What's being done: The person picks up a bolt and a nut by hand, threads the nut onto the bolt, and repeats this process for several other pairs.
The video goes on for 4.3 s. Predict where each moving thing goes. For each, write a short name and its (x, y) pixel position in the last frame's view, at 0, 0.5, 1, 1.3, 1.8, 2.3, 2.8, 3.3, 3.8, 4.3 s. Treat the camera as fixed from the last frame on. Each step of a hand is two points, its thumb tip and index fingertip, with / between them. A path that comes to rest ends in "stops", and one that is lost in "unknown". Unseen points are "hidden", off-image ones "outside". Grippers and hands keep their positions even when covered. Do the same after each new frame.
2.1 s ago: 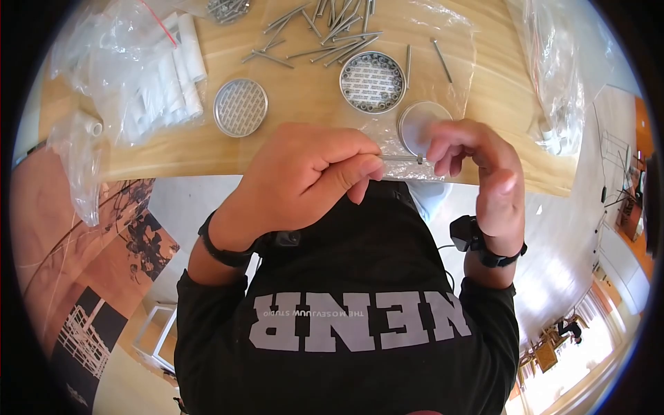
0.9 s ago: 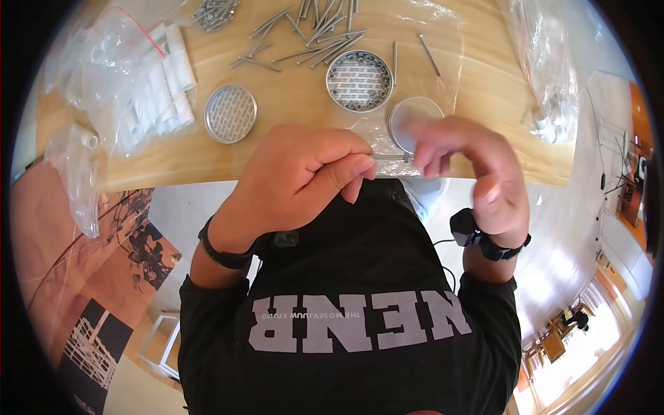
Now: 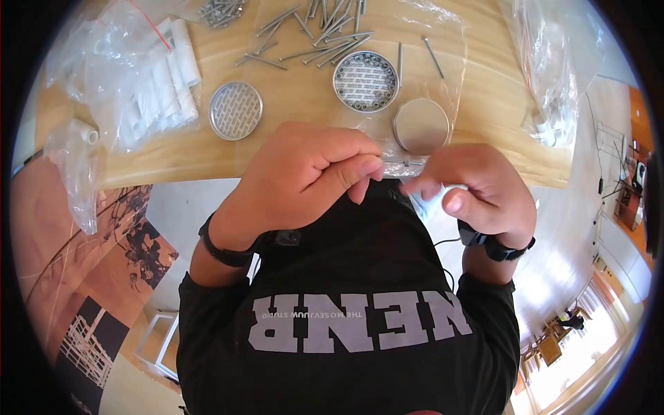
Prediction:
long silver bolt: (399, 162) (390, 155) (390, 158) (384, 153) (379, 156) hidden hidden hidden hidden hidden
small silver nut: (407, 163) (395, 156) (394, 158) (388, 153) hidden hidden hidden hidden hidden hidden
long silver bolt: (435, 58) (435, 58) (435, 58) (435, 58) (435, 58) (435, 58) (435, 58) (407, 93) (371, 140) (344, 172)
left hand: (371, 159)/(365, 172) (364, 154)/(361, 168) (363, 155)/(362, 169) (361, 154)/(359, 168) (361, 158)/(366, 167) (309, 163)/(323, 165) (304, 171)/(316, 168) (336, 159)/(344, 160) (348, 162)/(354, 141) (351, 181)/(349, 167)
right hand: (441, 215)/(412, 169) (427, 206)/(403, 182) (434, 189)/(408, 157) (433, 196)/(413, 173) (395, 160)/(387, 148) unknown

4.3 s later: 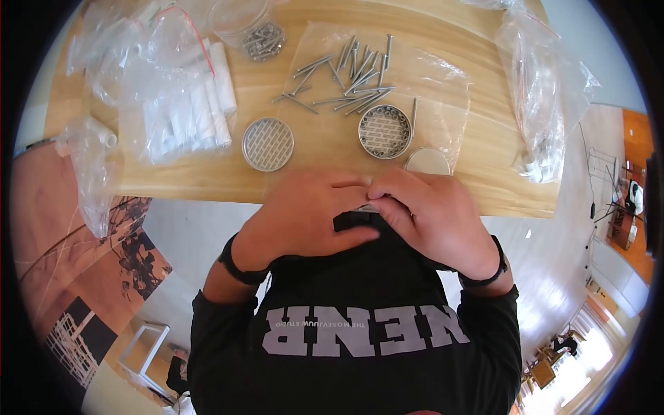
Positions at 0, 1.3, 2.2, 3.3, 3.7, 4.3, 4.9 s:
long silver bolt: (365, 205) (355, 171) (360, 167) (357, 157) (383, 170) (430, 171) (426, 167)
small silver nut: hidden hidden hidden hidden (429, 167) (444, 171) (442, 167)
left hand: (367, 213)/(367, 200) (336, 182)/(346, 169) (340, 179)/(348, 166) (340, 171)/(344, 161) (356, 178)/(364, 167) (406, 180)/(412, 168) (397, 170)/(403, 164)
right hand: (376, 202)/(383, 193) (407, 140)/(396, 125) (420, 142)/(407, 136) (421, 125)/(410, 118) (433, 166)/(430, 157) (444, 172)/(445, 161) (441, 171)/(442, 160)

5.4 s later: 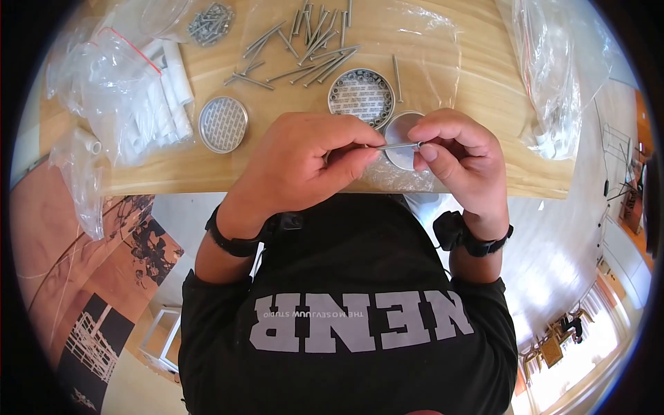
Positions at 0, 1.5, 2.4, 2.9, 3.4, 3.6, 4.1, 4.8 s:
long silver bolt: (397, 146) (396, 151) (393, 153) (390, 156) (389, 155) (390, 157) (404, 155) (402, 164)
small silver nut: (418, 145) (411, 149) (409, 152) (407, 156) (405, 154) (407, 157) (426, 153) (421, 165)
left hand: (365, 150)/(374, 143) (366, 159)/(374, 148) (362, 158)/(376, 150) (362, 162)/(373, 156) (364, 161)/(369, 155) (365, 164)/(370, 153) (372, 166)/(380, 153) (374, 172)/(384, 162)
right hand: (420, 152)/(411, 133) (412, 156)/(419, 143) (411, 157)/(411, 144) (407, 164)/(407, 147) (404, 162)/(403, 147) (404, 162)/(405, 146) (415, 164)/(420, 146) (420, 169)/(422, 157)

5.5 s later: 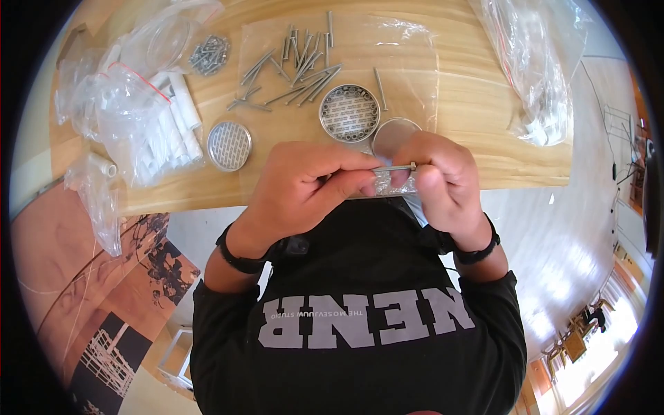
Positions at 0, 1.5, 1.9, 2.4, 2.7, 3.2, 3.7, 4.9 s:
right hand: (412, 177)/(399, 167) (503, 175)/(424, 165) (479, 187)/(416, 190) (492, 172)/(418, 154) (483, 180)/(426, 184) (482, 185)/(416, 161) (452, 203)/(414, 179) (402, 190)/(397, 165)

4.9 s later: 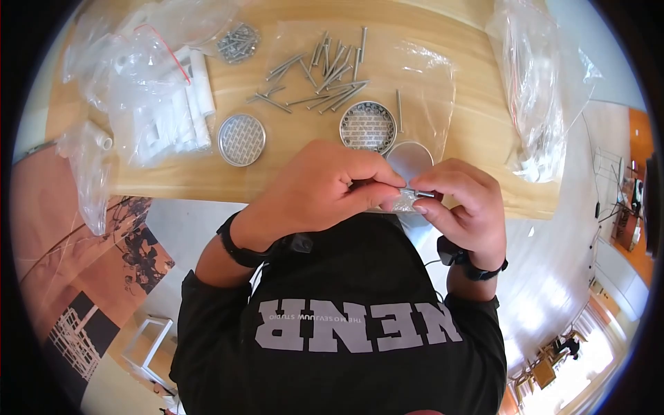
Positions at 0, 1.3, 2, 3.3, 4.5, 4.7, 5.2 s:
long silver bolt: (399, 111) (399, 111) (399, 111) (384, 184) (328, 178) (326, 172) (325, 169)
left hand: (387, 194)/(392, 186) (307, 211)/(308, 206) (309, 396)/(315, 403) (306, 281)/(321, 290) (310, 188)/(303, 179) (309, 181)/(302, 174) (307, 176)/(300, 169)
right hand: (412, 207)/(413, 183) (440, 31)/(431, 18) (426, 119)/(409, 108) (399, 184)/(388, 176) (366, 148)/(356, 138) (360, 145)/(360, 140) (390, 142)/(383, 134)

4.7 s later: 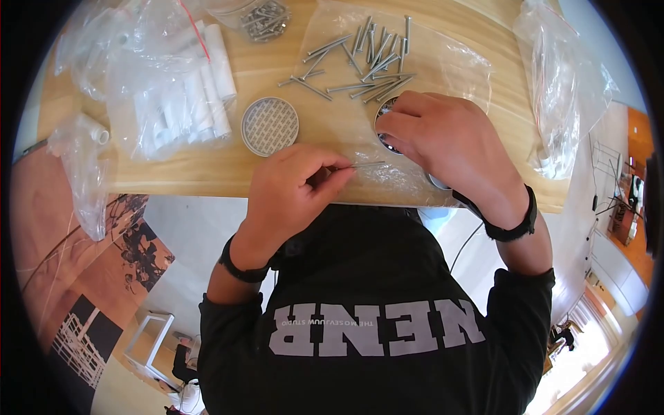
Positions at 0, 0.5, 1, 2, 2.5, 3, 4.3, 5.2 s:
right hand: (405, 138)/(405, 133) (437, 138)/(431, 129) (435, 134)/(428, 122) (437, 141)/(419, 104) (444, 148)/(428, 118) (444, 132)/(436, 115) (434, 118)/(437, 110) (418, 126)/(414, 114)

